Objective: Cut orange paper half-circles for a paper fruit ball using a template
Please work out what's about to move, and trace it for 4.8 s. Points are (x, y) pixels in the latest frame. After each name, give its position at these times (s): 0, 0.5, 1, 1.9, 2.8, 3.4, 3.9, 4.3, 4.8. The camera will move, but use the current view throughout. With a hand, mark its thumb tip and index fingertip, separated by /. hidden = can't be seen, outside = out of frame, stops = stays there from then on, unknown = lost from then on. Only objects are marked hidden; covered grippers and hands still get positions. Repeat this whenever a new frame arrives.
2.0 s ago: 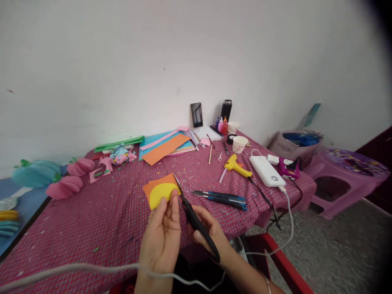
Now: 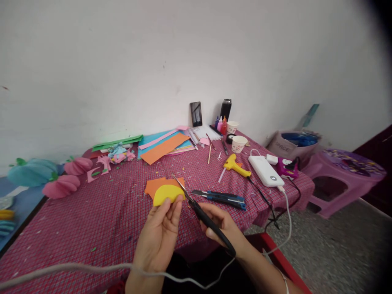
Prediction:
black-handled scissors: (203, 216) (203, 215) (201, 216) (199, 213) (198, 212) (197, 215) (195, 214) (197, 213) (200, 213)
yellow half-circle template: (168, 194) (166, 194) (168, 196) (165, 195) (161, 195) (164, 201) stops
right hand: (204, 234)/(194, 207) (204, 234)/(195, 208) (200, 237)/(190, 204) (201, 236)/(189, 206) (198, 233)/(187, 207) (197, 238)/(185, 208) (199, 233)/(186, 208) stops

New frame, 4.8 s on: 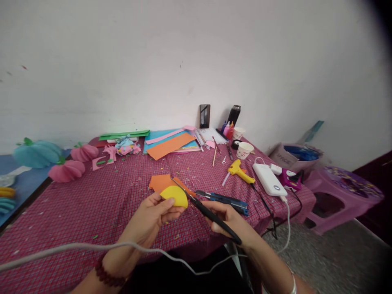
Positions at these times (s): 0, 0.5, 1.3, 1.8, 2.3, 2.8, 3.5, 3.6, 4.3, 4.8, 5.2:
black-handled scissors: (207, 212) (208, 212) (210, 213) (210, 212) (215, 212) (216, 213) (220, 214) (221, 215) stops
yellow half-circle template: (175, 195) (176, 195) (185, 200) (184, 200) (187, 199) (192, 203) (193, 207) (192, 207) (194, 211) (192, 214) (190, 216)
left hand: (180, 200)/(178, 196) (178, 198)/(177, 197) (186, 196)/(186, 200) (184, 197)/(186, 203) (188, 195)/(190, 200) (195, 198)/(195, 204) (195, 200)/(194, 209) (195, 201)/(193, 210) (199, 205)/(196, 215) (198, 206)/(194, 218) (196, 208)/(191, 223)
right hand: (208, 230)/(195, 207) (209, 231)/(196, 209) (213, 230)/(196, 207) (214, 226)/(199, 208) (219, 227)/(203, 208) (218, 232)/(204, 206) (226, 233)/(208, 210) (226, 232)/(208, 210) (221, 238)/(205, 210) (224, 238)/(207, 211) (225, 239)/(207, 213)

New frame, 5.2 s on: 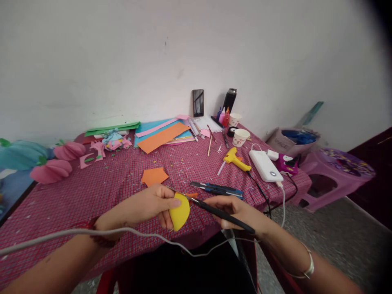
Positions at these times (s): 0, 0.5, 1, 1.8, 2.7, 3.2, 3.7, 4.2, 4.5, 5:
black-handled scissors: (214, 210) (213, 211) (209, 212) (210, 211) (208, 201) (193, 170) (177, 187) stops
yellow half-circle template: (181, 211) (180, 213) (183, 214) (180, 214) (182, 208) (156, 200) stops
left hand: (187, 203)/(182, 218) (186, 206)/(180, 221) (189, 206)/(184, 223) (185, 206)/(178, 222) (187, 201)/(182, 214) (155, 191)/(154, 204) (156, 190)/(154, 202) (158, 187)/(153, 196) (157, 191)/(153, 198) (157, 191)/(149, 199)
right hand: (217, 231)/(199, 206) (217, 233)/(199, 209) (212, 234)/(195, 206) (213, 231)/(197, 207) (212, 218)/(200, 199) (188, 181)/(180, 158) (186, 205)/(170, 180) (185, 199)/(169, 182) (184, 201)/(169, 186) (184, 199)/(170, 187)

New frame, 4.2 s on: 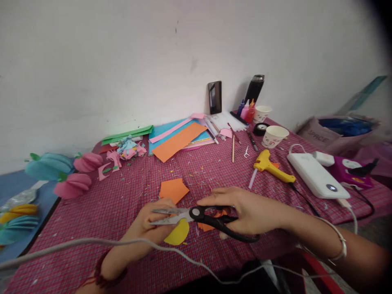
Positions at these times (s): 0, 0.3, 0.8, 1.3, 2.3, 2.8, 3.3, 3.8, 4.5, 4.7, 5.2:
black-handled scissors: (205, 216) (205, 218) (204, 219) (206, 215) (211, 170) stops
yellow half-circle template: (178, 233) (179, 233) (178, 235) (176, 230) (166, 202) (174, 207) (178, 212) (173, 210) (174, 230) (172, 229) (175, 168)
orange paper stack for half-circles: hidden hidden hidden hidden hidden (170, 219) (168, 215) (163, 199) (165, 219) (162, 218) (143, 186)
left hand: (182, 218)/(176, 228) (181, 222)/(176, 231) (180, 222)/(172, 233) (177, 220)/(176, 233) (165, 195)/(170, 194) (168, 210)/(170, 211) (169, 215)/(171, 213) (174, 205)/(175, 203) (177, 221)/(177, 220) (176, 222)/(175, 219) (146, 190)/(148, 190)
right hand: (218, 235)/(194, 209) (217, 239)/(195, 215) (217, 237)/(197, 217) (214, 236)/(194, 211) (163, 197)/(173, 197) (170, 198)/(175, 200) (173, 199)/(177, 202) (170, 200)/(176, 203) (170, 225)/(166, 218) (167, 222)/(168, 216) (175, 167)/(179, 165)

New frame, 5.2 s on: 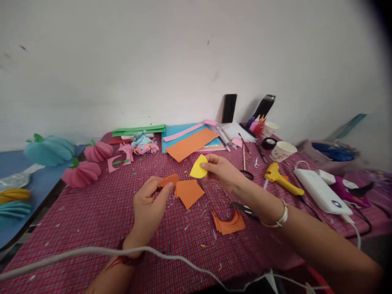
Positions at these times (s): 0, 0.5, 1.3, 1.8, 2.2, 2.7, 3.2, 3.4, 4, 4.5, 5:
yellow half-circle template: (199, 167) (162, 172) stops
orange paper stack for half-circles: (169, 180) (165, 182) (197, 197) (198, 197) (192, 203) (195, 205) (196, 203) (194, 205) (222, 171) (224, 172) (218, 179)
left hand: (172, 185)/(173, 185) (166, 183)/(168, 181) (197, 206)/(190, 213) (196, 203)/(194, 206) (192, 197)/(192, 197) (191, 200)/(190, 203) (193, 197)/(187, 204) (191, 199)/(187, 205) (183, 192)/(184, 192) (197, 200)/(194, 176) (202, 182)/(199, 175)
right hand: (200, 166)/(203, 165) (169, 160)/(162, 157) (196, 201)/(201, 201) (205, 198)/(208, 200) (210, 213)/(202, 199) (205, 210)/(201, 202) (203, 193)/(201, 203) (193, 204)/(200, 204) (221, 168)/(219, 168) (222, 171)/(221, 171) (217, 177)/(217, 177)

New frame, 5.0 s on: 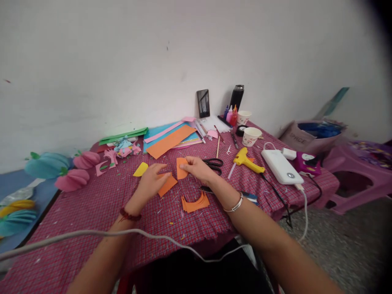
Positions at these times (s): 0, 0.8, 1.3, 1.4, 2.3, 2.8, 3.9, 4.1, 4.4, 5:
orange paper stack for half-circles: (182, 168) (137, 195) (115, 225) (116, 221) (111, 219) stops
curved orange paper offcut: (195, 204) (195, 204) (189, 205) (188, 201) (152, 153) (122, 160) stops
pile of folded orange paper rectangles: (168, 185) (168, 185) (168, 185) (168, 185) (168, 185) (168, 185) (168, 185) (163, 184) (165, 179) (170, 167)
left hand: (170, 173)/(169, 168) (138, 194)/(133, 195) (119, 219)/(121, 210) (120, 218)/(122, 210) (144, 225)/(154, 223) (156, 228)/(164, 227) (155, 231)/(164, 226) (156, 229)/(164, 225) (155, 230)/(163, 229) (159, 173)/(157, 176)
right hand: (178, 166)/(182, 167) (186, 193)/(187, 193) (195, 213)/(194, 208) (194, 210)/(194, 208) (161, 156)/(161, 159) (125, 155)/(122, 154) (166, 186)/(155, 172) (166, 184)/(156, 172) (164, 180)/(165, 178) (174, 159)/(180, 165)

